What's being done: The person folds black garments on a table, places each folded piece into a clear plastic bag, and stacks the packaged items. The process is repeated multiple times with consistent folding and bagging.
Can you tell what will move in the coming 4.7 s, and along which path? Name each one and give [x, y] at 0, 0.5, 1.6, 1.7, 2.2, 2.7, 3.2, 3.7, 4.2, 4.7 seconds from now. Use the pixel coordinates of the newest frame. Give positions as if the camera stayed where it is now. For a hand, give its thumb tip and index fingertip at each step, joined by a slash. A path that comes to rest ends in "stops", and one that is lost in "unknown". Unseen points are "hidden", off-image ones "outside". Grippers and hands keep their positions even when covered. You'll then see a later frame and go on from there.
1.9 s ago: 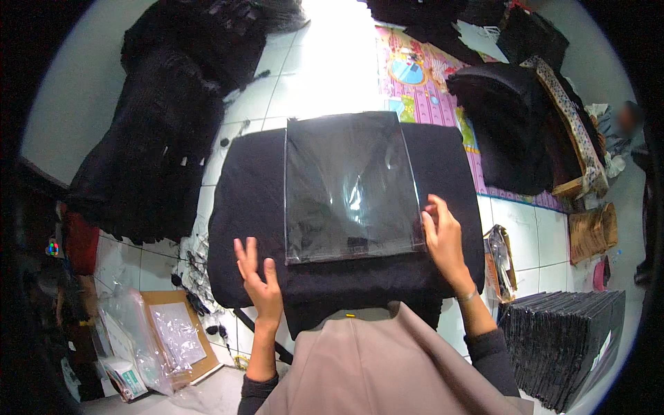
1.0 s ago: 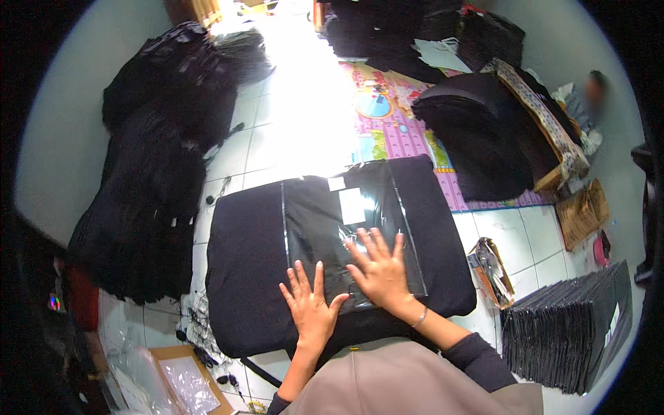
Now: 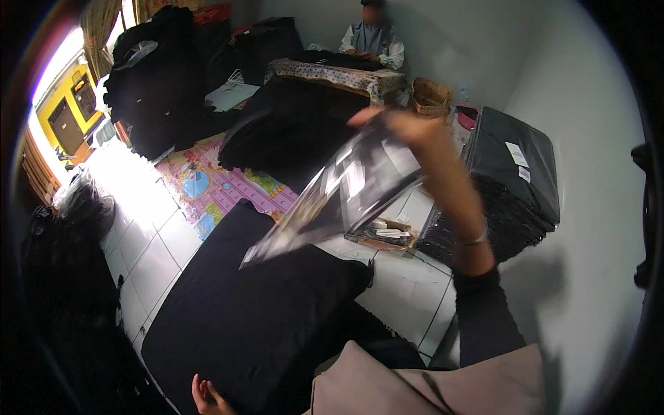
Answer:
black garment packed in clear plastic bag: [342, 190] [521, 159] [519, 155] [517, 154] stops
black T-shirt: [249, 311] [249, 311] [249, 311] [249, 311] [249, 311] [235, 341] [224, 354] [248, 330] [103, 227] [265, 340]
left hand: [208, 383]/[197, 376] [219, 380]/[212, 374] [215, 390]/[211, 383] [215, 390]/[211, 383] outside outside outside outside unknown
right hand: [382, 156]/[356, 129] [530, 188]/[517, 158] [494, 126]/[503, 122] [494, 126]/[503, 123] [490, 129]/[499, 121] [294, 264]/[276, 250] [294, 341]/[283, 338] [351, 197]/[342, 194] [289, 44]/[279, 42] [408, 182]/[404, 178]

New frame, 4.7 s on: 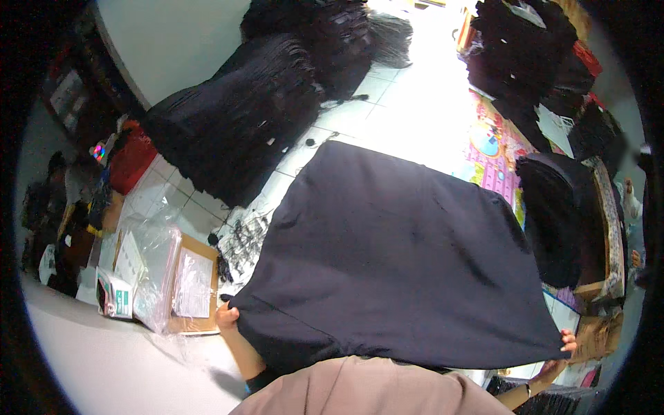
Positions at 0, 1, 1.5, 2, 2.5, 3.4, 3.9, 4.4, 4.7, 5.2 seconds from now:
black T-shirt: [389, 265] [400, 248] [387, 243] [382, 238] [396, 242] [404, 253] [408, 254] [406, 260] [396, 258] [393, 256]
left hand: [239, 312]/[255, 322] [261, 245]/[251, 256] [273, 271]/[267, 268] [276, 256]/[269, 257] [328, 229]/[324, 211] [245, 250]/[238, 257] [250, 237]/[234, 252] [246, 256]/[232, 268] [246, 265]/[242, 264] [324, 146]/[324, 161]
right hand: [564, 351]/[564, 346] [529, 292]/[530, 296] [484, 220]/[484, 210] [370, 173]/[379, 164] [350, 266]/[353, 237] [517, 291]/[514, 285] [531, 293]/[528, 299] [528, 307]/[524, 318] [510, 299]/[508, 307] [509, 208]/[504, 215]

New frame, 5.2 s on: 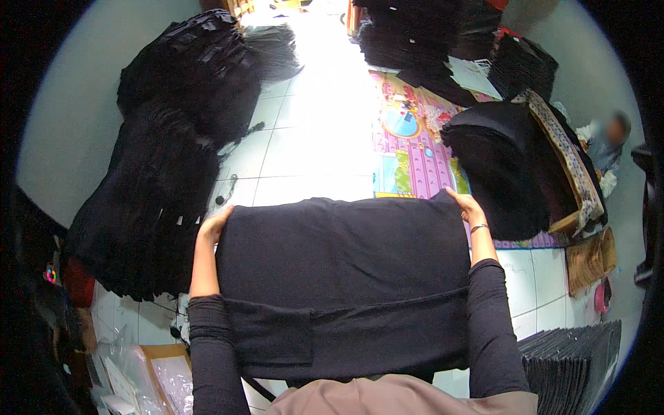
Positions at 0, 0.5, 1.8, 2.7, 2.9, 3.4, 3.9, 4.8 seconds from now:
black T-shirt: [344, 282] [343, 277] [340, 298] [340, 288] [340, 290] [340, 290] [342, 298] [346, 291]
left hand: [230, 204]/[237, 218] [221, 192]/[225, 194] [224, 281]/[221, 294] [175, 245]/[178, 256] [192, 251]/[186, 244] [218, 300]/[228, 281] [224, 310]/[226, 286] [389, 269]/[407, 245]
right hand: [448, 188]/[446, 197] [447, 179]/[444, 171] [290, 290]/[290, 273] [482, 213]/[483, 213] [477, 221]/[477, 208] [472, 269]/[461, 252] [411, 343]/[398, 279] [416, 344]/[344, 329]

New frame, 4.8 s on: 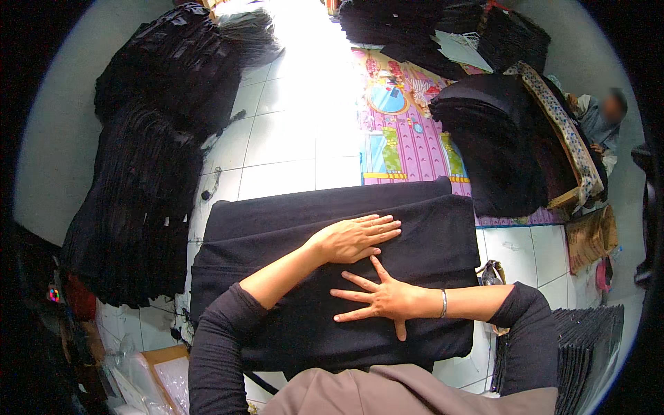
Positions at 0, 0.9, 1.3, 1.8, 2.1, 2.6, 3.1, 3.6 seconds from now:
black T-shirt: [337, 280] [338, 278] [343, 275] [353, 280] [341, 280] [340, 284] [331, 302] [302, 299]
left hand: [379, 255]/[397, 229] [208, 316]/[215, 291] [281, 291]/[280, 263] [431, 221]/[432, 217] [437, 207]/[431, 200] [462, 268]/[450, 256] [482, 333]/[487, 326] [363, 335]/[355, 333]
right hand: [412, 333]/[335, 321] [477, 270]/[462, 245] [435, 202]/[442, 191] [456, 261]/[459, 243] [446, 287]/[447, 267] [456, 297]/[465, 299] [450, 244]/[445, 230] [430, 216]/[431, 208]

